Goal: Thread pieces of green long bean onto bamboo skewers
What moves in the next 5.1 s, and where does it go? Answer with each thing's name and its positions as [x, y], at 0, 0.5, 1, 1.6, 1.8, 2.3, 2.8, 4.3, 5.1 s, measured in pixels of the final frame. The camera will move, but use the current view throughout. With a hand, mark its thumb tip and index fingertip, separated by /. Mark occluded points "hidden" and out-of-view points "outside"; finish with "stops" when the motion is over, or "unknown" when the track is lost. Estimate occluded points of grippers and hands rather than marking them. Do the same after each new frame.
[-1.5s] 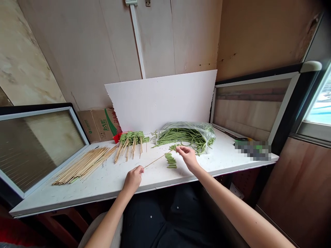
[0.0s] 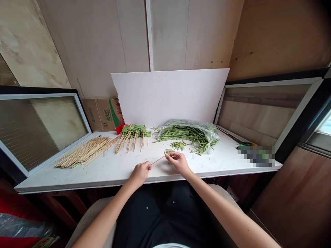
green bean piece: hidden hidden hidden hidden hidden hidden hidden [173, 162] [181, 147]
left hand: [146, 170]/[151, 171] [150, 163]/[153, 164] [148, 162]/[152, 162] [148, 161]/[153, 159] [152, 163]/[156, 160] [146, 164]/[153, 164] [150, 164]/[154, 165] [144, 162]/[147, 165] [144, 162]/[146, 164]
right hand: [166, 155]/[167, 159] [167, 152]/[168, 157] [171, 149]/[168, 154] [166, 154]/[166, 156] [165, 155]/[166, 157] [166, 154]/[167, 156] [167, 154]/[168, 155] [171, 162]/[172, 164] [182, 146]/[180, 148]

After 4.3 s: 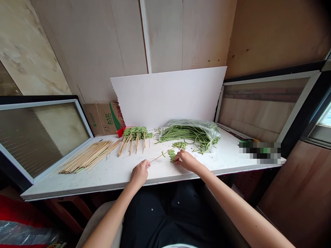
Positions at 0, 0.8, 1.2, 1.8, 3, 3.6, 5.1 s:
green bean piece: [175, 163] [183, 147] [182, 148] [182, 148] [181, 148] [181, 149] [172, 150]
right hand: [174, 163]/[175, 164] [184, 146]/[182, 148] [183, 147]/[182, 147] [182, 148]/[182, 147] [181, 148]/[181, 147] [181, 148]/[181, 149] [173, 151]/[174, 155]

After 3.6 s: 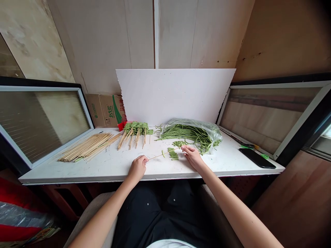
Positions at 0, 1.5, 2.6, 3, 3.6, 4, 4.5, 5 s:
green bean piece: [182, 147] [173, 148] [169, 153] [164, 149] [164, 149] [166, 151] stops
green bean piece: hidden hidden hidden [175, 157] [183, 144] [185, 146] stops
right hand: [182, 147]/[182, 148] [174, 149]/[174, 153] [169, 153]/[170, 157] [174, 155]/[173, 154] [182, 147]/[181, 145] [187, 145]/[183, 145] stops

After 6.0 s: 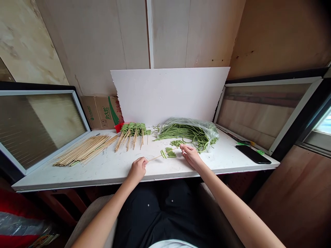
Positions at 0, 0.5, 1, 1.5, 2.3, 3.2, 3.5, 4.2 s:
green bean piece: [181, 147] [181, 147] [176, 149] [176, 148] [171, 148] [163, 148] [164, 151] [166, 152]
green bean piece: hidden hidden hidden hidden hidden [175, 153] [182, 145] [181, 146]
right hand: [181, 145]/[180, 146] [180, 145]/[180, 146] [176, 148]/[176, 149] [177, 147]/[176, 149] [175, 146]/[172, 152] [175, 151]/[174, 150] [182, 146]/[182, 146] [181, 148]/[182, 149]

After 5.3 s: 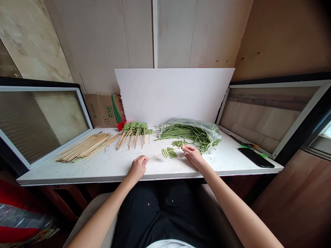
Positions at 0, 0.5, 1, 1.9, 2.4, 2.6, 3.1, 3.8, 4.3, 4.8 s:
green bean piece: [183, 146] [182, 148] [181, 147] [179, 147] [180, 148] [180, 149] [179, 149] [172, 153] [169, 152] [167, 149]
right hand: [183, 147]/[182, 147] [182, 148]/[182, 148] [182, 147]/[181, 147] [181, 147]/[179, 147] [181, 147]/[179, 149] [180, 148]/[179, 150] [180, 148]/[179, 151] [171, 152]/[171, 154] [172, 152]/[171, 153] [176, 155]/[172, 155]

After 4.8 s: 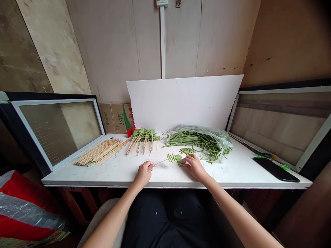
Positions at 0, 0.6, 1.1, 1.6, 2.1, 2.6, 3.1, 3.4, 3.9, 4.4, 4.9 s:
green bean piece: [181, 164] [182, 162] [192, 154] [191, 155] [189, 154] [187, 156] stops
right hand: [184, 163]/[180, 163] [185, 160]/[182, 162] [192, 154]/[190, 155] [191, 154]/[189, 157] [190, 154]/[188, 155] [189, 154]/[186, 156] [188, 155]/[186, 157] stops

